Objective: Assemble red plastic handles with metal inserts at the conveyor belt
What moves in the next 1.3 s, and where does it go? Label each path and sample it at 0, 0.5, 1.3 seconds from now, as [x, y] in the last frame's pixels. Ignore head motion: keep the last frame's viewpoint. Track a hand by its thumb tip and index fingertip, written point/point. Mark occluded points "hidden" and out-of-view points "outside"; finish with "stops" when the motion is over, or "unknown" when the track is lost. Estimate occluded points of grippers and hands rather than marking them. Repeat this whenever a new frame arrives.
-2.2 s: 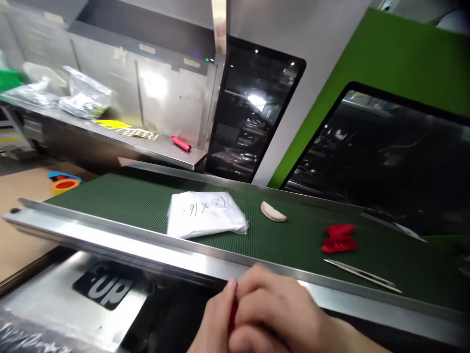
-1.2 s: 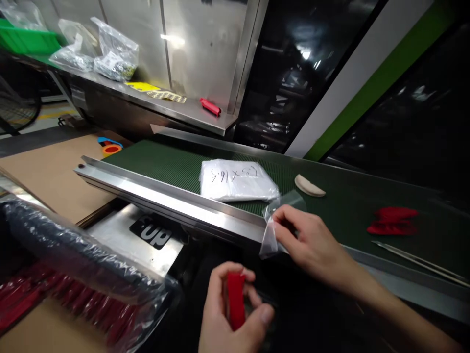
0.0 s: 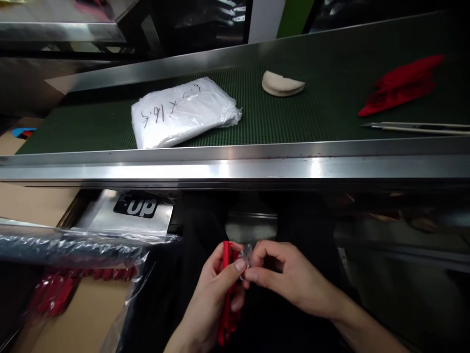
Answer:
red plastic handle: [226, 292] [237, 251] [271, 256]
small clear plastic bag: [246, 260] [256, 242] [249, 254]
left hand: [245, 256]/[244, 252] [246, 247]/[234, 227] [241, 238]/[237, 244]
right hand: [246, 271]/[255, 277] [260, 266]/[257, 252] [307, 291]/[300, 277]

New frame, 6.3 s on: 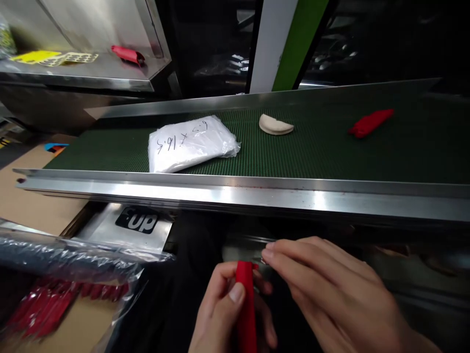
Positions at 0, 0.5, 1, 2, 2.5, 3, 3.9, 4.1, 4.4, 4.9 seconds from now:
red plastic handle: [246, 306] [246, 312] [246, 319] [224, 309] [227, 302] [221, 280] [244, 271] [246, 270] [247, 268] [234, 322]
slim metal trimming knife: hidden hidden hidden hidden [288, 323] [284, 322] [318, 291] [319, 286] [320, 310] hidden
right hand: [302, 277]/[267, 262] [295, 285]/[262, 270] [293, 293]/[262, 277] unknown

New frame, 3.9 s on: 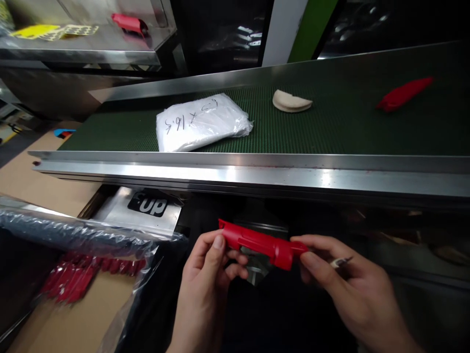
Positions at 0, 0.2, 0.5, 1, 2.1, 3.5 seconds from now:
red plastic handle: [261, 244] [261, 244] [260, 243] [250, 289] [255, 290] [265, 312]
slim metal trimming knife: [339, 263] [340, 259] [343, 279] hidden [332, 257] [345, 256]
left hand: [223, 236]/[229, 238] [221, 234]/[231, 241] [227, 230]/[237, 227] [259, 259]/[261, 244] [273, 279]/[271, 258] [261, 286]/[292, 284]
right hand: [301, 253]/[293, 243] [304, 252]/[294, 243] [302, 266]/[298, 251] [318, 260]/[295, 239] [323, 265]/[296, 249] [317, 285]/[289, 267]

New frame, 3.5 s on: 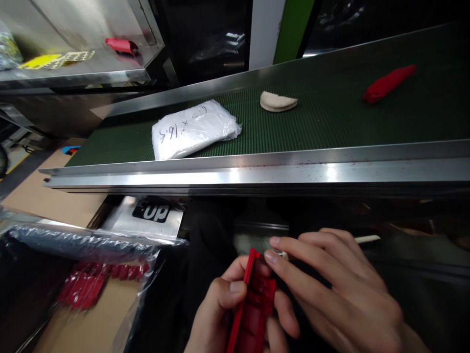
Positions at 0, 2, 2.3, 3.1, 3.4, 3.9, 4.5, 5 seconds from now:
red plastic handle: [252, 306] hidden [288, 111] [272, 132] stops
red plastic handle: [388, 83] [388, 83] [392, 69] [231, 242] [228, 284] [223, 290] [227, 294] [212, 294]
slim metal trimming knife: [323, 247] hidden [453, 80] [323, 267] [240, 237] [234, 243] [282, 261] [277, 301]
right hand: [299, 277]/[271, 262] [408, 138]/[418, 105] [389, 87]/[379, 79] [271, 273]/[269, 226] [264, 245]/[239, 233] [266, 254]/[237, 242] [270, 278]/[240, 261] [256, 314]/[234, 303]

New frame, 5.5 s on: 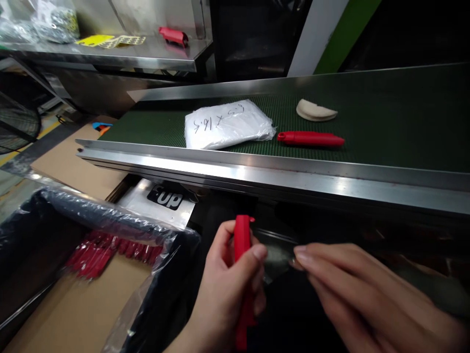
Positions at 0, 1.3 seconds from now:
red plastic handle: [243, 275] [268, 287]
left hand: [261, 237]/[252, 240] [270, 273]/[287, 262]

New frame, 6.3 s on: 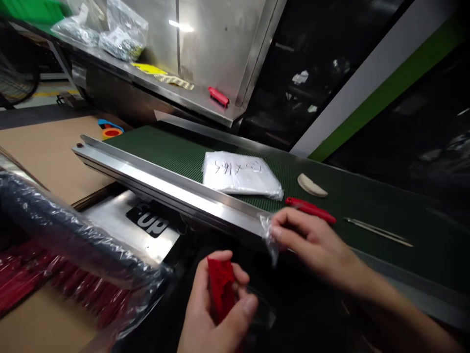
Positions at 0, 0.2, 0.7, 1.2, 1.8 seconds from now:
red plastic handle: [222, 287] [230, 301] [238, 342] [271, 328] [272, 339]
small clear plastic bag: [269, 236] [251, 299] [266, 318] [276, 317] [263, 314]
left hand: [260, 290]/[229, 257] [262, 299]/[239, 279] [262, 310]/[246, 289] [249, 336]/[260, 284] [249, 295]/[246, 300]
right hand: [269, 227]/[270, 237] [262, 296]/[256, 306] [265, 316]/[280, 339] [294, 350]/[289, 351] outside

